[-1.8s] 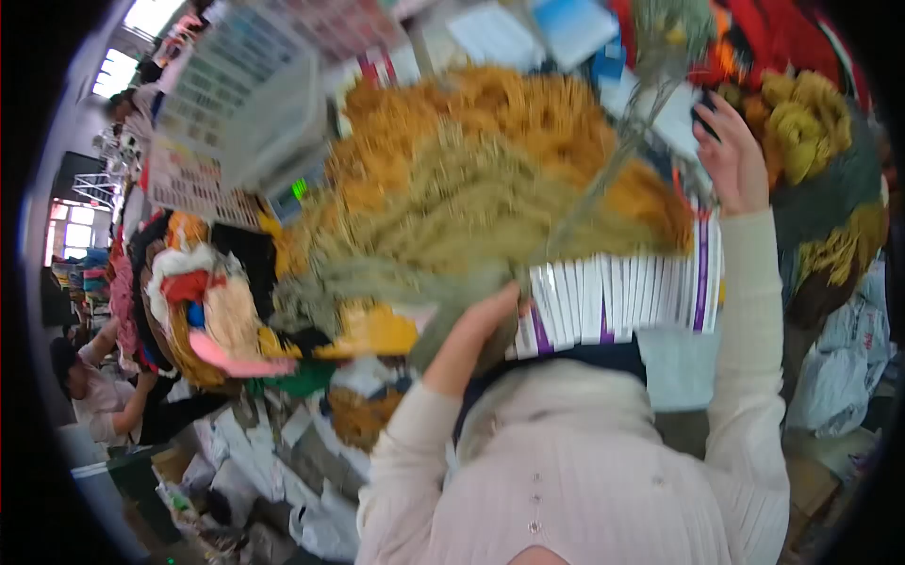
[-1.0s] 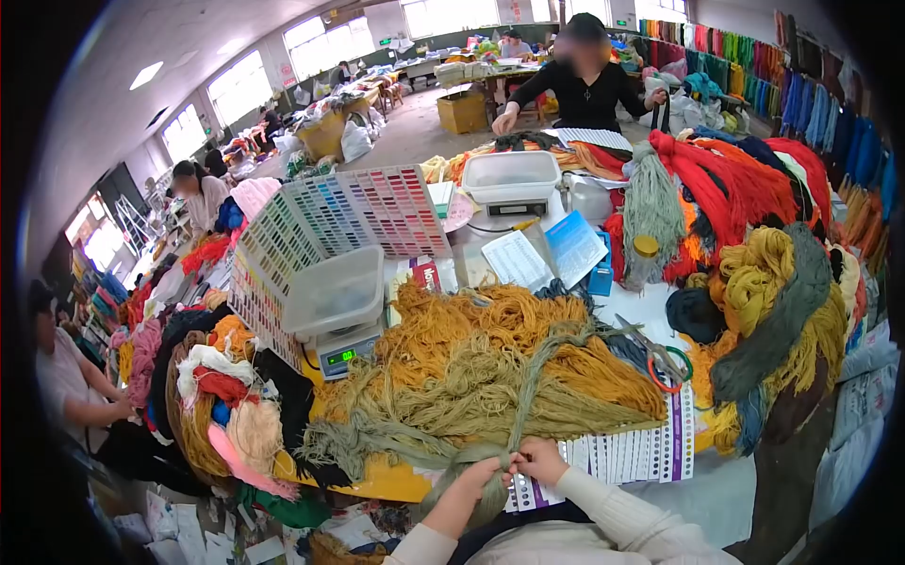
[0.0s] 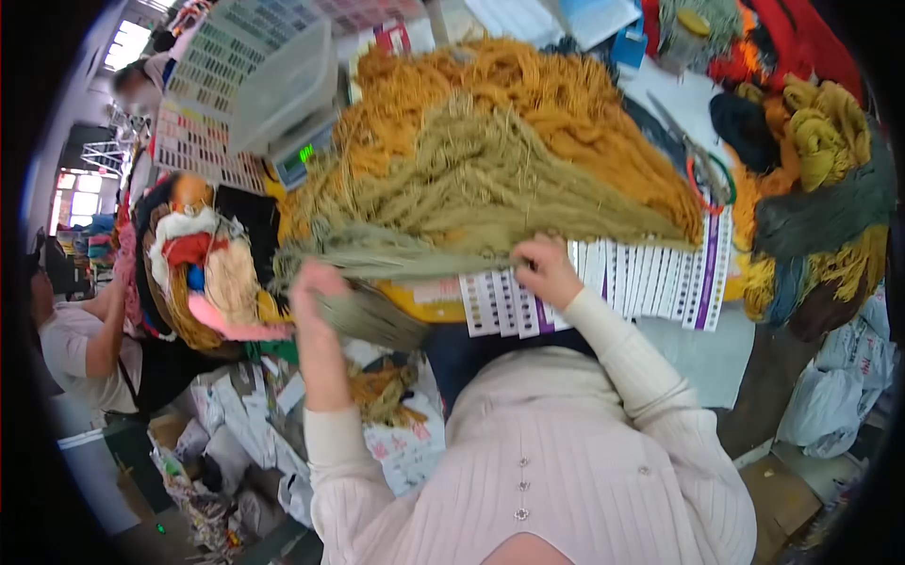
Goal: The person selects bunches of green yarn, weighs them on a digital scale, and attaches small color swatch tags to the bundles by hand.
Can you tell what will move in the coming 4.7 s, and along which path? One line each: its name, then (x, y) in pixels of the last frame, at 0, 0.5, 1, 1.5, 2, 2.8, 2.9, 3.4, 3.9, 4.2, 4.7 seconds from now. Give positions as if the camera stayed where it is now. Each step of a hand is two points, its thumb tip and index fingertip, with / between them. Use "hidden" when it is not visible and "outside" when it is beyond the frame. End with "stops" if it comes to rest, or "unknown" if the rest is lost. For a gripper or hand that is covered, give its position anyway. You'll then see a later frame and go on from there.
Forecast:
thick grey-green yarn hank: (361, 314) (451, 277) (370, 299) (368, 342) (379, 325) (326, 360) (322, 358) (471, 272) (467, 266) (467, 270) (448, 272)
thin bunch of grey-green yarn strands: (410, 260) (391, 252) hidden hidden hidden hidden hidden hidden hidden hidden hidden
thin bunch of grey-green yarn strands: hidden hidden hidden hidden (451, 298) (620, 246) (706, 210) (634, 213) (632, 214) stops
left hand: (310, 263)/(311, 273) (493, 272)/(495, 268) (363, 269)/(370, 270) (331, 340)/(356, 365) (371, 337)/(391, 361) (263, 358)/(266, 357) (270, 350)/(275, 349) (532, 262)/(533, 269) (527, 256)/(531, 261) (525, 260)/(526, 269) (497, 265)/(505, 263)
right hand: (521, 270)/(517, 263) (521, 256)/(516, 249) (512, 273)/(511, 243) (497, 273)/(495, 256) (464, 310)/(460, 306) (842, 184)/(832, 184) (878, 192)/(871, 194) (549, 259)/(552, 254) (534, 291)/(538, 256) (539, 278)/(542, 255) (539, 273)/(541, 251)

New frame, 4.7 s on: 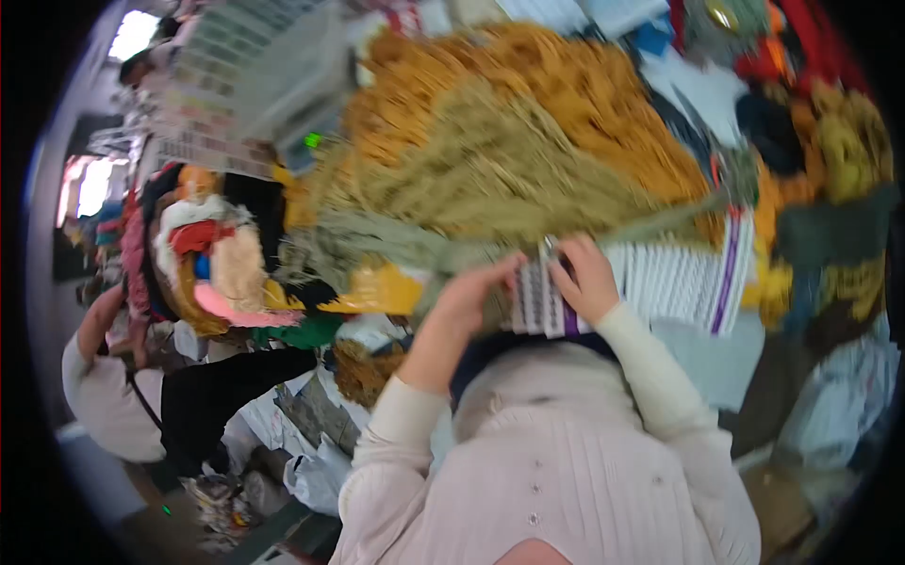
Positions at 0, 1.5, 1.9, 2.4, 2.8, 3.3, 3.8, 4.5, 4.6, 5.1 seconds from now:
thick grey-green yarn hank: (460, 268) (415, 313) (385, 276) (465, 260) (336, 287) (356, 365) (435, 381) (421, 369) (422, 364) (435, 349)
thin bunch of grey-green yarn strands: (658, 223) (481, 265) (480, 252) (418, 239) (437, 248) (408, 246) hidden hidden hidden hidden
left hand: (511, 263)/(520, 260) (400, 250)/(412, 261) (421, 256)/(420, 238) (504, 253)/(502, 249) (290, 239)/(299, 232) (302, 348)/(325, 338) (417, 360)/(471, 331) (451, 358)/(480, 331) (452, 349)/(482, 327) (468, 333)/(490, 326)
right hand: (555, 272)/(558, 249) (549, 272)/(546, 265) (546, 262)/(543, 254) (549, 263)/(548, 241) (544, 271)/(540, 246) (640, 135)/(651, 101) (477, 366)/(472, 367) (495, 359)/(484, 359) (496, 355)/(485, 356) (509, 345)/(499, 345)

